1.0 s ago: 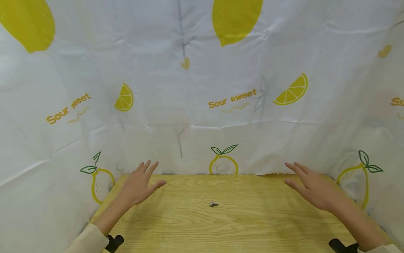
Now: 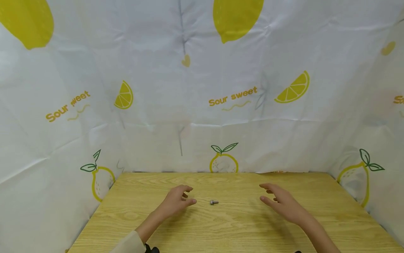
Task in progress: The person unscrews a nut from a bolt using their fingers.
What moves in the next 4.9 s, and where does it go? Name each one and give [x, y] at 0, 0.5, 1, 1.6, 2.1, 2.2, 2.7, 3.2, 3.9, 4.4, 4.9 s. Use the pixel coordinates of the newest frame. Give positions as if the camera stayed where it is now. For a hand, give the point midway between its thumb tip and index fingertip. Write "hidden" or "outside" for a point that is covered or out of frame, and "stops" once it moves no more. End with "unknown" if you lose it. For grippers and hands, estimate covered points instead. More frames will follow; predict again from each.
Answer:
silver metal bolt: [214, 202] [214, 202] [216, 203] [218, 197] [224, 189] [224, 188] [224, 187] stops
small silver nut: [213, 202] [213, 202] hidden hidden hidden hidden hidden [223, 185] stops
left hand: [199, 196] [215, 203] [219, 206] [223, 200] [228, 193] [228, 192] stops
right hand: [264, 192] [250, 195] [243, 192] [238, 187] [231, 180] [231, 180] [229, 180] [226, 185] stops

